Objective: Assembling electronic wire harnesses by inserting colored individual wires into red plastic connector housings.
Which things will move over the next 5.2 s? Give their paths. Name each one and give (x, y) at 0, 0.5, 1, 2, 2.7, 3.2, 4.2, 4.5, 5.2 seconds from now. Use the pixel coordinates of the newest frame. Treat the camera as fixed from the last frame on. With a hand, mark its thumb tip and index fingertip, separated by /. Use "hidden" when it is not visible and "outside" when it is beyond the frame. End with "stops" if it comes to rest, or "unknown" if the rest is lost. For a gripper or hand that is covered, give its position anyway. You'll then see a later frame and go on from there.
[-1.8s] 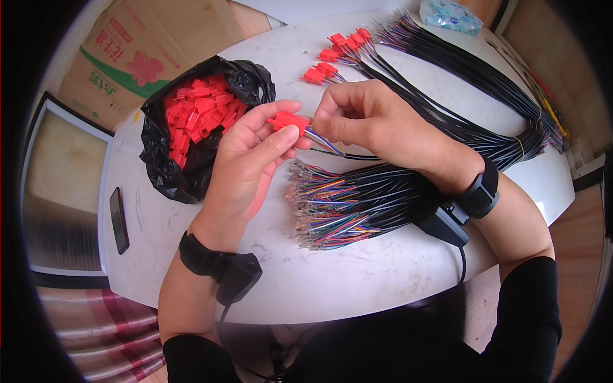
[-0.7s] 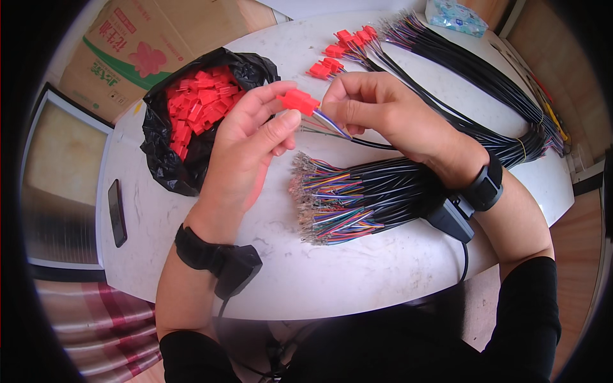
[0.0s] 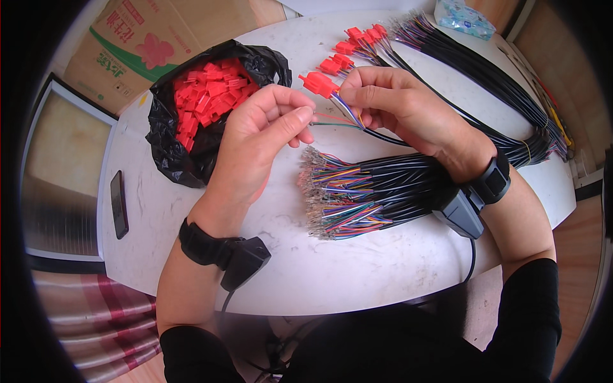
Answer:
left hand: (305, 113)/(310, 106) (307, 120)/(309, 108) (306, 120)/(307, 112) (304, 109)/(308, 105) (306, 116)/(310, 104) (305, 115)/(309, 104) (311, 122)/(323, 121) (300, 120)/(317, 118) (316, 136)/(319, 123)

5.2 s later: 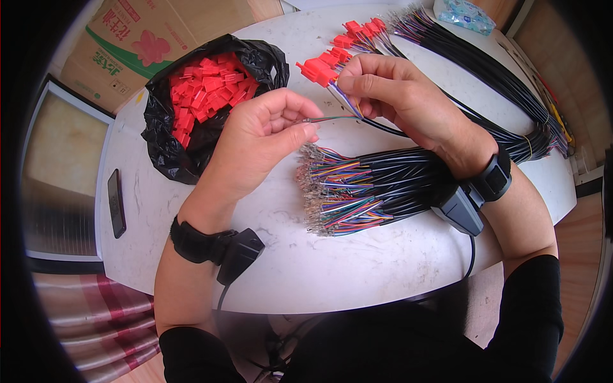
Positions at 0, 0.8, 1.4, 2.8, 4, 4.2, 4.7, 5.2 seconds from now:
red plastic connector housing: (318, 72) (316, 77) (316, 78) (301, 105) (318, 83) (317, 88) (304, 110) (303, 112)
black cable with colored wires: (367, 120) (366, 123) (366, 124) (364, 134) (364, 124) stops
left hand: (314, 129)/(317, 117) (310, 120)/(322, 124) (306, 115)/(316, 113) (310, 119)/(317, 117) (300, 90)/(299, 75) (310, 93)/(304, 74) (304, 98)/(308, 100) (306, 101)/(310, 101)
right hand: (346, 84)/(342, 93) (345, 87)/(341, 97) (342, 87)/(340, 99) (336, 115)/(332, 120) (334, 94)/(325, 104) (333, 101)/(326, 113) (334, 102)/(331, 113) (334, 93)/(331, 104)

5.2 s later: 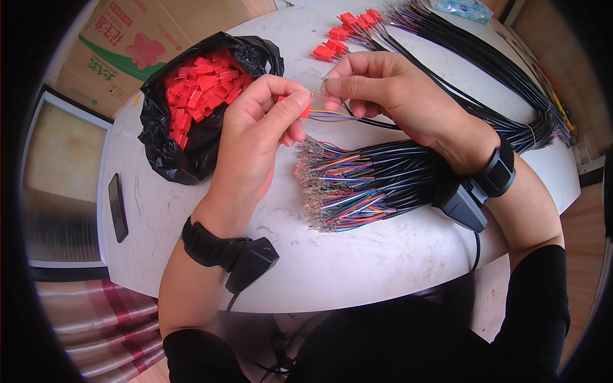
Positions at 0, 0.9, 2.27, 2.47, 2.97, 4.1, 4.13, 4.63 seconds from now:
black cable with colored wires: (363, 120) (365, 117) (364, 122) (364, 123) (367, 133) (370, 127) stops
left hand: (302, 95)/(306, 95) (292, 90)/(306, 89) (297, 113)/(296, 86) (296, 113)/(296, 85) (298, 98)/(304, 89) (302, 95)/(311, 88) stops
right hand: (331, 85)/(328, 97) (330, 84)/(336, 89) (350, 92)/(359, 83) (352, 94)/(359, 85) (337, 102)/(343, 110) (340, 95)/(347, 103) stops

